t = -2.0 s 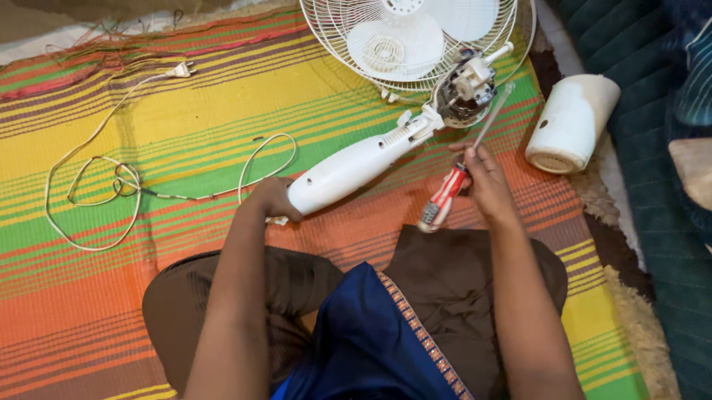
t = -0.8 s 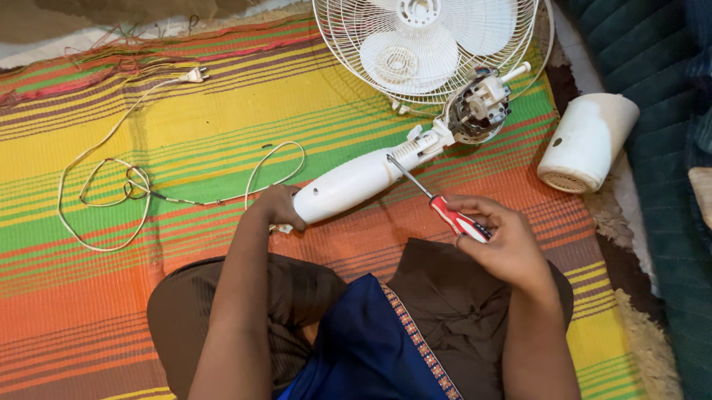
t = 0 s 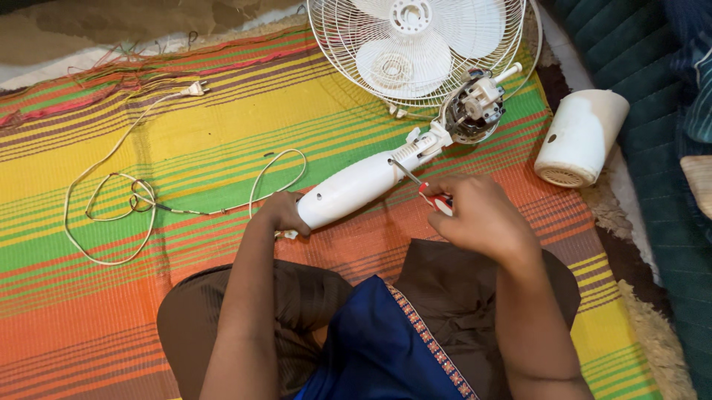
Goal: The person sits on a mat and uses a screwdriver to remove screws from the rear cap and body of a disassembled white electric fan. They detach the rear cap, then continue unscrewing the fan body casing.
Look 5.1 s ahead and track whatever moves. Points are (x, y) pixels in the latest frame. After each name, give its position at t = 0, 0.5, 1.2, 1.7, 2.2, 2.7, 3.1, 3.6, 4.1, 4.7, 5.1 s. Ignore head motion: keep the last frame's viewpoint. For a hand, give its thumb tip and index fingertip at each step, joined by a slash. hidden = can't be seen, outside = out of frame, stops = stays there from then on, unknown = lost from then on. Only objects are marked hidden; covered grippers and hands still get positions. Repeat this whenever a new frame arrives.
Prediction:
screwdriver with stars-and-stripes handle: (425, 189) (415, 178) (401, 188) (407, 179) (409, 175) (410, 171) (413, 179) (412, 178) (402, 181) stops
left hand: (306, 238)/(307, 205) (308, 236)/(308, 206) (313, 236)/(309, 200) (366, 214)/(351, 162) (369, 207)/(356, 160) stops
right hand: (436, 216)/(430, 190) (417, 190)/(421, 172) (392, 194)/(404, 183) (400, 187)/(420, 174) (420, 200)/(420, 180) (408, 183)/(435, 166) (438, 213)/(428, 206) (417, 203)/(444, 186) (406, 225)/(406, 202) (401, 206)/(424, 194) (413, 222)/(433, 201)

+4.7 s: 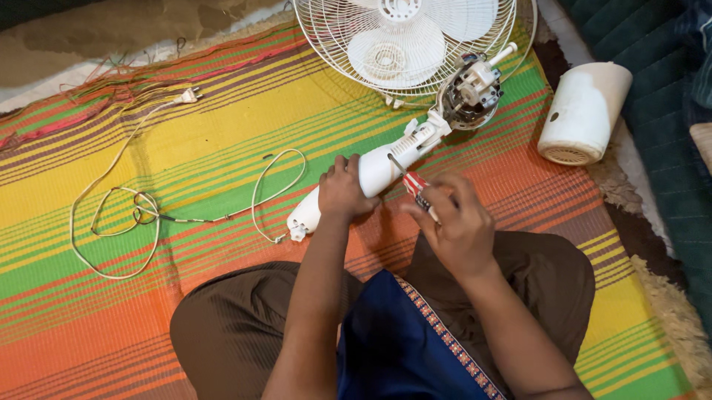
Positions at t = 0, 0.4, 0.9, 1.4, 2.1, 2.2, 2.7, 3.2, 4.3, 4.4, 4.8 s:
right hand: (406, 206)/(428, 193) (420, 223)/(438, 200) (413, 225)/(425, 194) (417, 225)/(442, 202) (419, 225)/(436, 203) (420, 218)/(448, 208) (418, 221)/(435, 202) (417, 213)/(440, 203) (421, 219)/(451, 214) (421, 219)/(452, 212) (423, 222)/(430, 192)

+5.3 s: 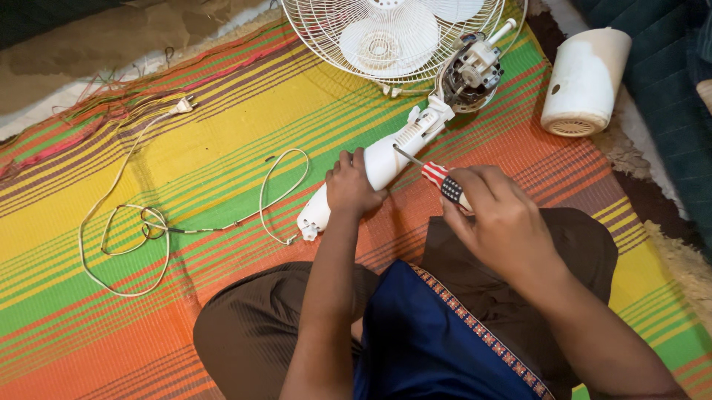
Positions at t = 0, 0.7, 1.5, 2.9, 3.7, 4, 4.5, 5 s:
right hand: (447, 202)/(456, 174) (429, 185)/(453, 179) (428, 190)/(464, 186) (430, 197)/(459, 181) (437, 206)/(440, 181) (433, 193)/(453, 186) (442, 198)/(442, 177) (429, 187)/(448, 181)

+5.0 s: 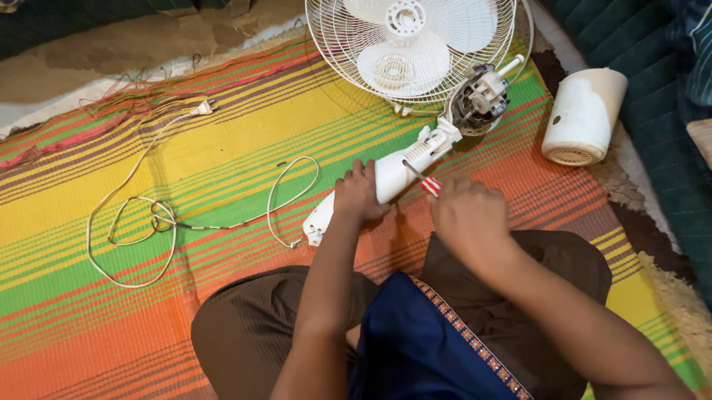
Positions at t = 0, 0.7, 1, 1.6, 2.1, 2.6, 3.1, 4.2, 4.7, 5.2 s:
screwdriver with stars-and-stripes handle: (427, 183) (428, 181) (425, 175) (428, 179) (426, 184) (426, 180) (426, 175) (424, 172) (446, 181) (456, 190)
right hand: (433, 199)/(451, 195) (431, 208)/(449, 191) (436, 212)/(431, 185) (431, 202)/(458, 195) (431, 217)/(454, 206) (434, 213)/(448, 194) (440, 215)/(442, 187) (437, 213)/(445, 192) (470, 207)/(495, 198) (476, 212)/(502, 204)

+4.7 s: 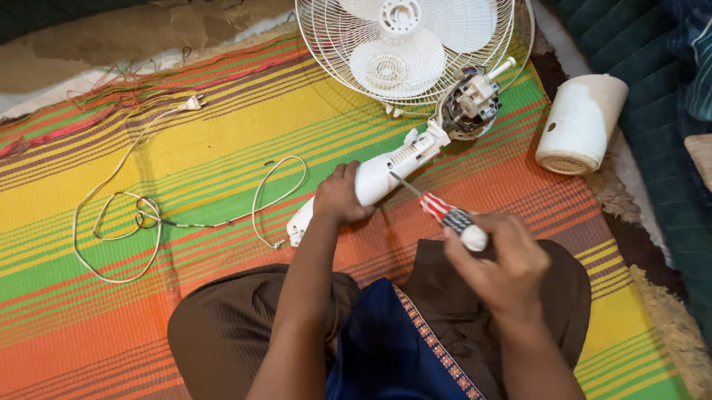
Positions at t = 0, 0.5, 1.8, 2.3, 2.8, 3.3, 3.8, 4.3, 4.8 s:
screwdriver with stars-and-stripes handle: (427, 201) (437, 211) (428, 212) (421, 218) (425, 219) stops
right hand: (450, 229)/(475, 222) (456, 234)/(482, 228) (437, 236)/(462, 231) (430, 261)/(452, 247) (438, 248)/(459, 244) (448, 249)/(461, 245) (434, 261)/(448, 238) (450, 246)/(454, 249) (443, 248)/(459, 253)

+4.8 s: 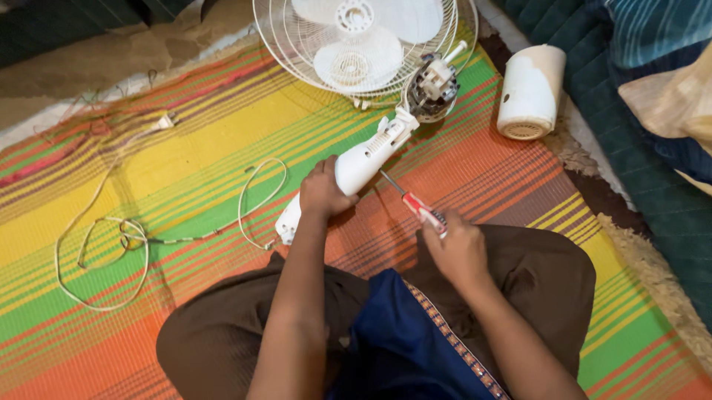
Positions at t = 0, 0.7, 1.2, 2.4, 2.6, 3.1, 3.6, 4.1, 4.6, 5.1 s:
right hand: (425, 220)/(441, 224) (418, 234)/(437, 222) (415, 239)/(426, 216) (414, 242)/(431, 219) (416, 234)/(440, 229) (416, 236)/(441, 227) (415, 240)/(432, 215) (429, 226)/(439, 236) (416, 239)/(431, 219) (428, 224)/(439, 227)

